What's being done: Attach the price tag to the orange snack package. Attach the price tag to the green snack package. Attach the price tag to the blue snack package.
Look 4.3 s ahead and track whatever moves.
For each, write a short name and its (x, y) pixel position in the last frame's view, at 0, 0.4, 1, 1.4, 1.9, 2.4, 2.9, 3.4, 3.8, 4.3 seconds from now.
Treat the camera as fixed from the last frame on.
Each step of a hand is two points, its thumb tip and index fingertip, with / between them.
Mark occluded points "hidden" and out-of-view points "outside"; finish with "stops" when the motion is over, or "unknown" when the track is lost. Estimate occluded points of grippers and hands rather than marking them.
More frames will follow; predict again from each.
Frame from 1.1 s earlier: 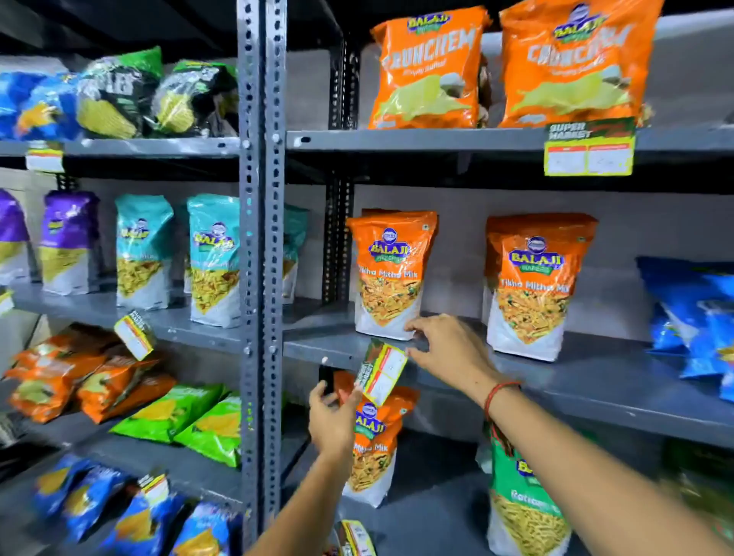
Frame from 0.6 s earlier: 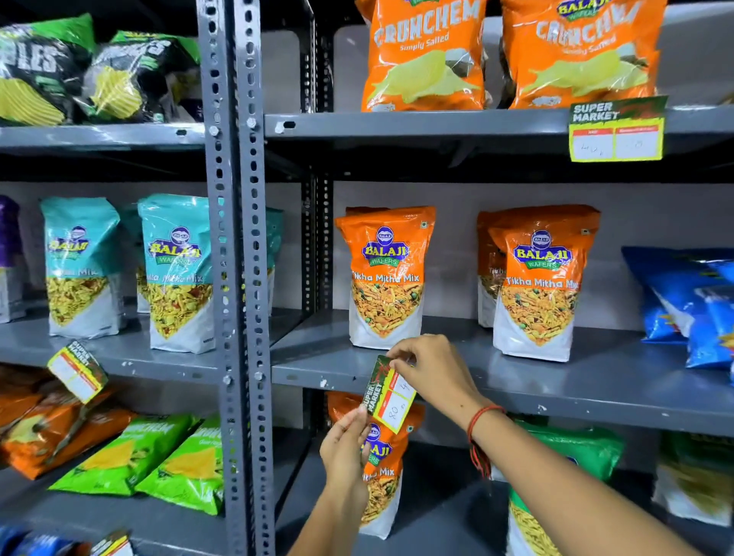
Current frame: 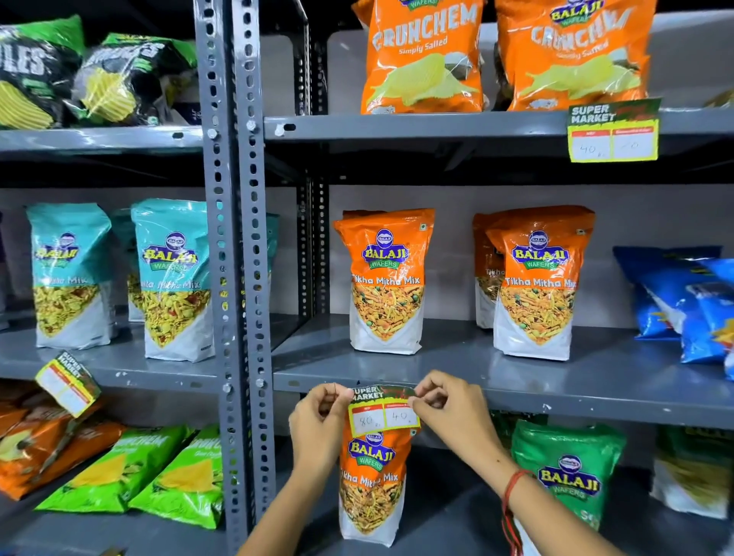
left hand: (349, 393)/(349, 401) (349, 378)/(346, 387) (438, 343)/(426, 343) (694, 372)/(678, 357) outside outside outside outside outside outside
right hand: (408, 400)/(418, 403) (401, 383)/(421, 395) (475, 384)/(496, 395) outside outside outside outside outside outside outside

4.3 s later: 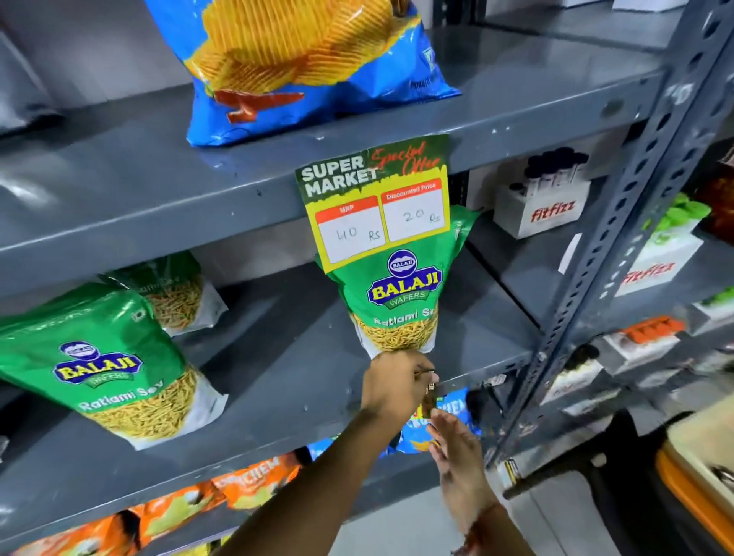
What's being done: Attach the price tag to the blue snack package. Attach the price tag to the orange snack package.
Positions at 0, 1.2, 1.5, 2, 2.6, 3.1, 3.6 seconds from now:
yellow and green price tag: (429, 401) (410, 416) (410, 416) hidden hidden hidden hidden
left hand: (434, 371)/(433, 366) (343, 417)/(336, 436) (144, 496)/(149, 512) outside outside outside outside
right hand: (432, 417)/(429, 416) (405, 395)/(423, 388) (186, 464)/(190, 444) outside outside outside outside

